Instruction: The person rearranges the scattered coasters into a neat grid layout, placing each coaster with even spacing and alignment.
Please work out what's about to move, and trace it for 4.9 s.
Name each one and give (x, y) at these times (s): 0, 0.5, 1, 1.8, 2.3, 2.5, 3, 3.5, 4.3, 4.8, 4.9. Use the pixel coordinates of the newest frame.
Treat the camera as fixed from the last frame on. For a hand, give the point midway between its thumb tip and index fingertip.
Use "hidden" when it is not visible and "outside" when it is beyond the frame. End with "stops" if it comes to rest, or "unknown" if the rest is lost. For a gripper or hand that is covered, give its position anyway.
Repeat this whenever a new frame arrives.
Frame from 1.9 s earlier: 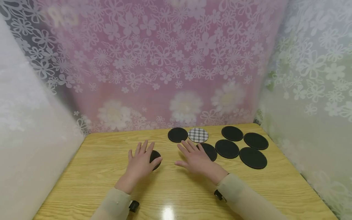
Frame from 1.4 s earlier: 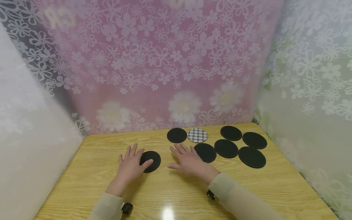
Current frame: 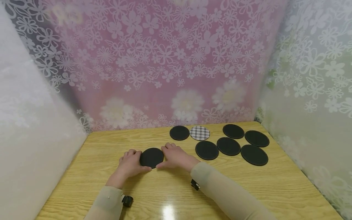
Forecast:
left hand: (151, 160) (151, 161) (150, 162) (145, 160) (146, 161) (146, 161) (145, 159) (145, 152) (160, 140) (169, 137) (170, 137)
right hand: (163, 157) (163, 159) (163, 159) (157, 157) (157, 158) (157, 157) (157, 157) (164, 150) (182, 138) (187, 135) (187, 136)

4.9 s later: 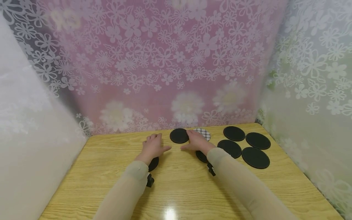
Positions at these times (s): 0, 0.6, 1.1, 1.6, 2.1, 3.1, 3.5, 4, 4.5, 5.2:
round black coaster: (179, 136) (179, 136) (179, 137) (177, 138) (177, 139) (176, 138) (171, 137) (160, 138) (153, 140) (148, 141)
left hand: (170, 140) (174, 140) (177, 140) (177, 142) (175, 142) (175, 142) (170, 139) (159, 140) (152, 142) (147, 143)
right hand: (188, 138) (187, 138) (186, 138) (185, 140) (186, 141) (185, 141) (180, 139) (171, 141) (164, 141) (160, 143)

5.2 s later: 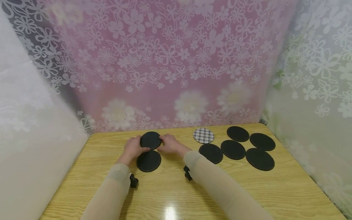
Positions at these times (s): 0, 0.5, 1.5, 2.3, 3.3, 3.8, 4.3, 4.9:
left hand: (149, 142) (149, 143) (148, 143) (163, 139) (191, 146) (202, 148) (207, 150) (210, 153)
right hand: (162, 143) (161, 144) (161, 144) (180, 141) (211, 147) (215, 151) (217, 152) (219, 154)

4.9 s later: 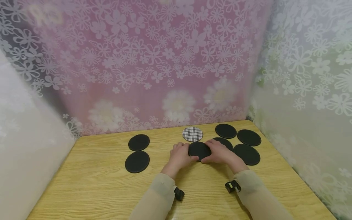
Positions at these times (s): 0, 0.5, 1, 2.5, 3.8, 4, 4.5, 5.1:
round black coaster: (200, 152) (200, 151) (199, 153) (196, 149) (169, 151) (167, 151) (162, 154) (162, 156)
left hand: (198, 151) (197, 151) (197, 154) (193, 152) (167, 154) (165, 154) (160, 157) (160, 160)
right hand: (207, 152) (208, 153) (210, 155) (206, 151) (180, 151) (177, 151) (173, 153) (173, 155)

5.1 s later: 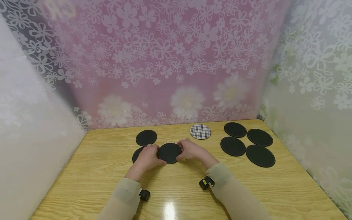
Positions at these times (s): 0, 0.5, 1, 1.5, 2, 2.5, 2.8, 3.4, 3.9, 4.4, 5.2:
left hand: (167, 157) (167, 157) (166, 158) (166, 158) (166, 155) (166, 148) (169, 146) (183, 138) (191, 135) (193, 136) (197, 136)
right hand: (181, 152) (180, 153) (180, 154) (180, 154) (181, 152) (190, 145) (198, 140) (209, 135) stops

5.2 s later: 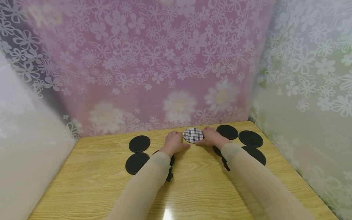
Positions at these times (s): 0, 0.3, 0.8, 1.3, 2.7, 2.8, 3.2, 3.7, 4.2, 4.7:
round white plaid coaster: (193, 136) (192, 136) (191, 137) (191, 138) (179, 136) (176, 136) (169, 136) (162, 139) stops
left hand: (190, 139) (191, 139) (189, 140) (189, 141) (177, 138) (174, 138) (168, 138) (161, 141) (159, 142) (159, 143)
right hand: (202, 137) (201, 138) (200, 140) (201, 143) (189, 138) (187, 139) (179, 139) (173, 140) (172, 141) (171, 143)

